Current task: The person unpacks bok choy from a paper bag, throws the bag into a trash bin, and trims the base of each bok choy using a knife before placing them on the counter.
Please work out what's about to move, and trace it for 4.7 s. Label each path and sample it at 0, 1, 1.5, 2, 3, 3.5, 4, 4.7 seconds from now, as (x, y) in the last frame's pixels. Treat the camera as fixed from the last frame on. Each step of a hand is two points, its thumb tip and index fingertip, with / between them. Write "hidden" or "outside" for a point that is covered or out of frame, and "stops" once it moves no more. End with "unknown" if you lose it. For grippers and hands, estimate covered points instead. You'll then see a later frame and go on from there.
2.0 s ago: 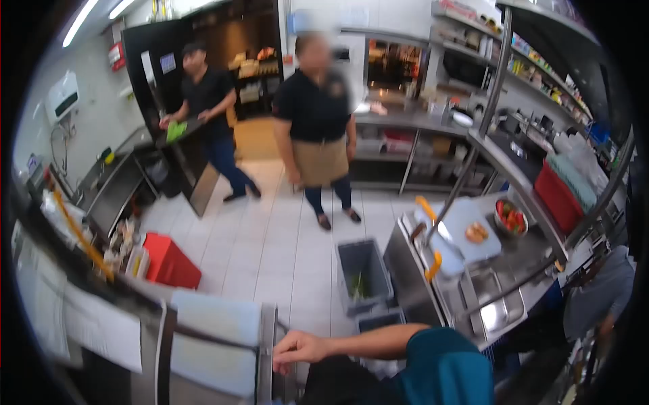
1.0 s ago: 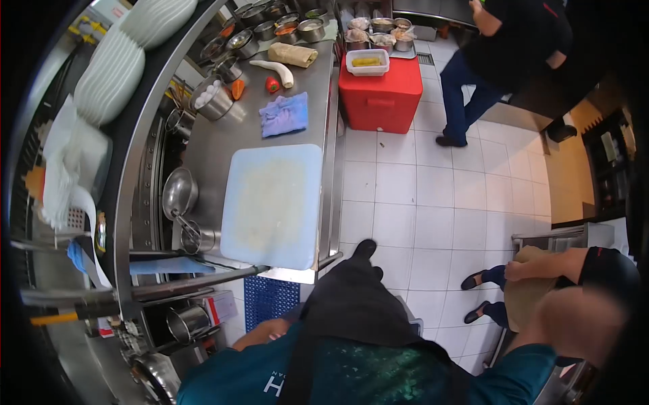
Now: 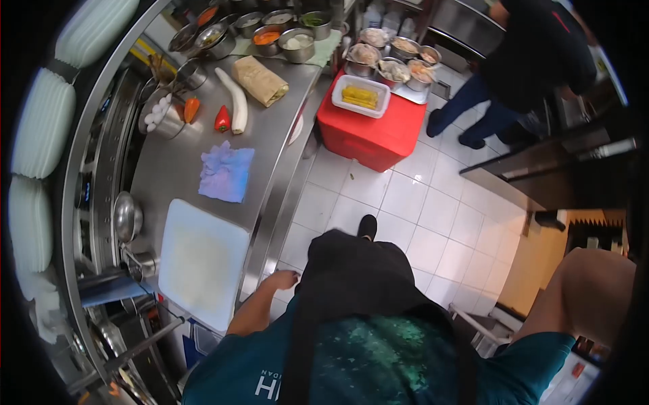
brown paper bag: (260, 81) (254, 80) (266, 84) (259, 86) (244, 272) (254, 119) (263, 88) (241, 38)
long white peeled radish: (236, 97) (236, 97) (236, 97) (236, 97) hidden hidden (223, 84) (204, 124)
red pepper: (222, 119) (222, 119) (222, 119) (222, 119) (222, 119) (222, 119) (218, 119) (206, 148)
left hand: (295, 276)/(298, 275) (254, 79)/(249, 78) (264, 66)/(240, 72) (255, 67)/(222, 80) (231, 305)/(220, 279) (217, 124)/(237, 122) (235, 99)/(215, 97) (240, 99)/(228, 118)

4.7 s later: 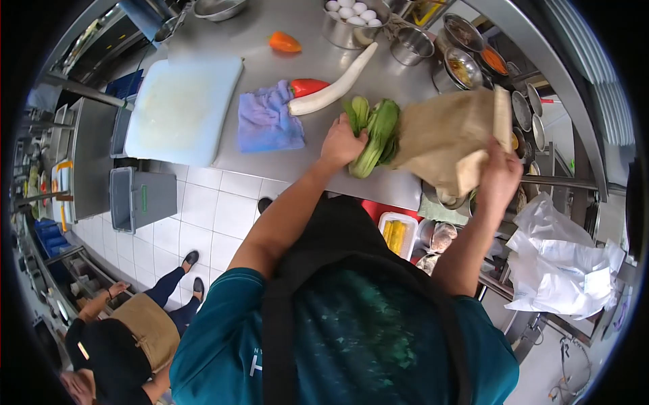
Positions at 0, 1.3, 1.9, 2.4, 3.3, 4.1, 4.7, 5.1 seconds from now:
brown paper bag: (451, 137) (124, 188) (116, 212) (137, 199) stops
bok choy head: hidden hidden hidden hidden (317, 131) (433, 162) (414, 147) (422, 155)
small bok choy head: hidden hidden hidden hidden (351, 124) (351, 124) (374, 131) (367, 115)
left hand: (369, 128)/(346, 112) (91, 212)/(100, 195) (89, 206)/(93, 208) (147, 211)/(144, 213) (194, 231)/(198, 228) (346, 140)/(350, 129) (395, 125)/(393, 110) (385, 101)/(388, 97)
right hand: (491, 137)/(483, 140) (89, 190)/(85, 187) (104, 182)/(107, 177) (91, 183)/(90, 183) (215, 172)/(207, 165) (429, 195)/(416, 180) (401, 168)/(414, 175) (426, 181)/(403, 180)

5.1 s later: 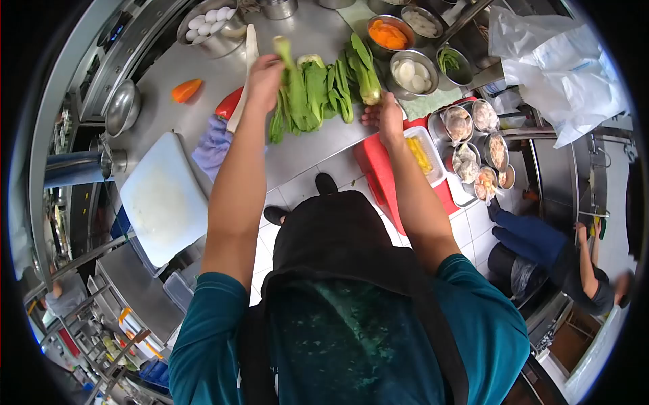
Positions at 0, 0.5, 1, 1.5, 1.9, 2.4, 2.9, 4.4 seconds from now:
orange-handled chef's knife: (123, 325) (123, 325) (123, 325) (123, 325) (123, 325) (128, 316) (105, 336) (220, 215)
small bok choy head: (291, 81) (296, 93) (274, 101) (261, 109) stops
large leafy bok choy head: (313, 89) (313, 89) (313, 89) (313, 89) (313, 89) (313, 89) (313, 89) (248, 83)
left hand: (286, 59)/(288, 54) (300, 105)/(279, 91) (275, 113)/(269, 116) (189, 166)/(186, 160) (138, 308)/(131, 309) (123, 310)/(124, 307) (98, 335)/(98, 332) (223, 89)/(219, 77)
right hand: (386, 87)/(368, 103) (348, 115)/(356, 118) (302, 119)/(304, 114) (271, 140)/(268, 137) (181, 198)/(194, 203) (149, 286)/(153, 282) (150, 261)/(162, 259) (239, 223)/(241, 216)

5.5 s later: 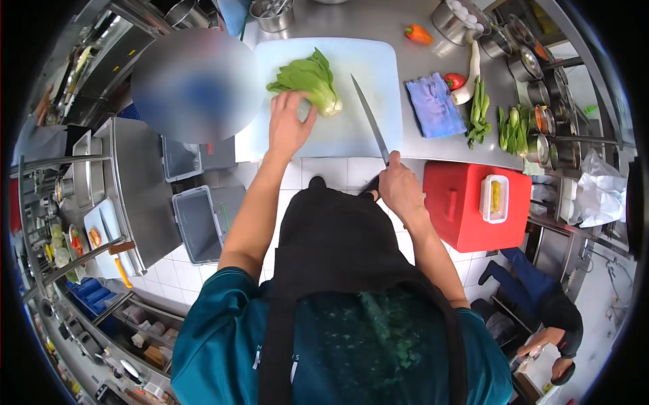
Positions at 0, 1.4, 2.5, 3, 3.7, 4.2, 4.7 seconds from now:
orange-handled chef's knife: (377, 137) (354, 143) (358, 154) (365, 148) (338, 159) (338, 157) (379, 139)
left hand: (313, 106)/(301, 97) (329, 110)/(326, 96) (318, 119)/(319, 104) (311, 124)/(311, 111) (309, 125)/(311, 111) (303, 130)/(302, 116) (336, 95)/(343, 76)
right hand: (387, 170)/(394, 160) (383, 178)/(385, 169) (383, 186)/(386, 180) (383, 180)/(389, 173) (361, 191)/(366, 187) (363, 187)/(369, 185) (412, 176)/(414, 164)

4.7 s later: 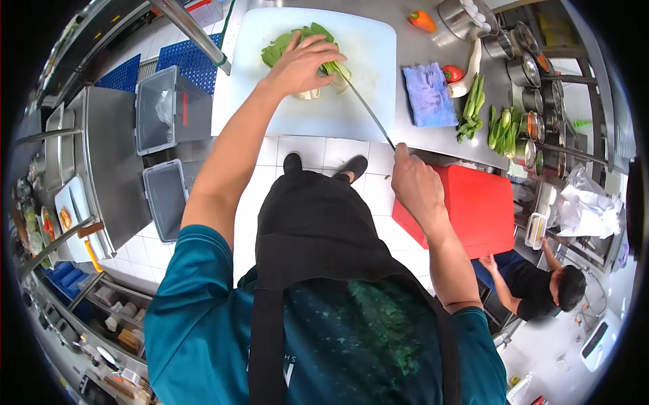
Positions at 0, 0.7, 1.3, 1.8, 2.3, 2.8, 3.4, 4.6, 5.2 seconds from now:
orange-handled chef's knife: (379, 125) (381, 115) (378, 112) (374, 106) (403, 88) (382, 64) stops
large leafy bok choy head: (307, 59) (308, 59) (309, 59) (311, 60) (314, 55) (326, 53) (314, 56) (311, 56) (299, 62)
right hand: (403, 165)/(406, 152) (404, 151)/(407, 143) (406, 151)/(408, 142) (401, 140)/(403, 132) (409, 118)/(416, 112) (353, 73)/(355, 66) (327, 79)/(323, 76) (344, 65)/(356, 57) (415, 31)/(414, 30)

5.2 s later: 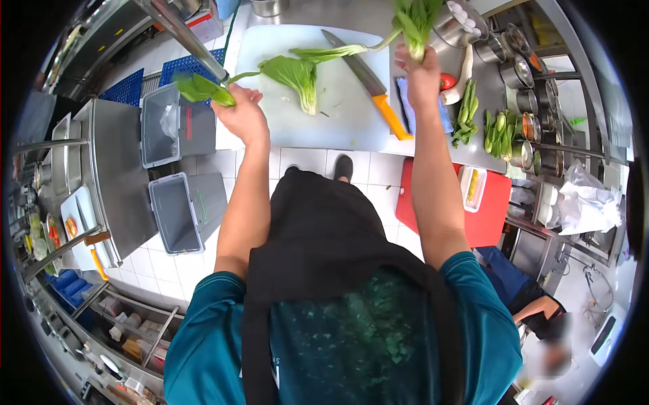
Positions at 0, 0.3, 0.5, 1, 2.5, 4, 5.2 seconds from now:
large leafy bok choy head: (296, 78) (303, 59) (302, 63) (432, 75) (521, 107) hidden hidden
bok choy head: (499, 134) (499, 134) (499, 134) (499, 134) (424, 71) (184, 238) (163, 251)
left hand: (243, 79)/(245, 83) (308, 88)/(281, 92) (313, 97)/(281, 85) (415, 97)/(404, 83) (434, 76)/(438, 81) (169, 218)/(169, 212) (123, 253)/(132, 237)
right hand: (404, 42)/(403, 41) (341, 55)/(341, 41) (340, 59)/(339, 45) (428, 92)/(436, 86) (467, 113)/(445, 110) (150, 213)/(150, 211) (127, 254)/(128, 244)

